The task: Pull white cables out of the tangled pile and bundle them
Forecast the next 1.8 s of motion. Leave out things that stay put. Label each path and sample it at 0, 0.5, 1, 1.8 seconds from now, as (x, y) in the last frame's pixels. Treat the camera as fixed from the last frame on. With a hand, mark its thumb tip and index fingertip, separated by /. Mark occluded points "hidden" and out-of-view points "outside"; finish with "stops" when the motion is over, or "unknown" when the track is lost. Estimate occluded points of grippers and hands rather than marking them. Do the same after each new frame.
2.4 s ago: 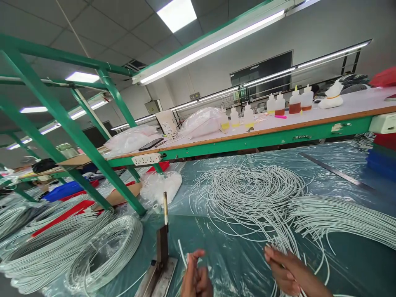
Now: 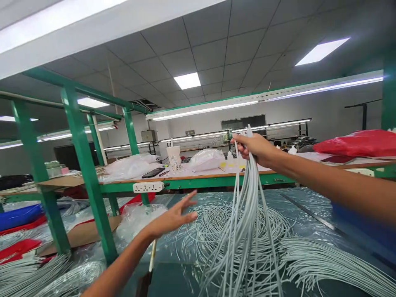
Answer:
bundle of white cables: (251, 194) (214, 196) (222, 198) (208, 208)
left hand: (196, 217)/(197, 194) (231, 164)/(228, 167) (238, 167)/(235, 171) (222, 151)/(217, 158)
right hand: (232, 137)/(231, 143) (205, 132)/(205, 140) (209, 138)/(202, 133) (220, 144)/(219, 134)

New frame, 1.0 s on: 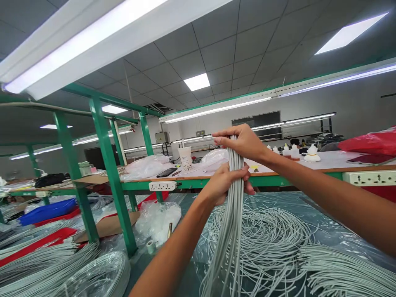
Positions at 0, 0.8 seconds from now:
bundle of white cables: (234, 198) (219, 207)
left hand: (250, 167)/(246, 171) (233, 151)/(227, 158)
right hand: (219, 138)/(212, 134) (231, 144)/(230, 134)

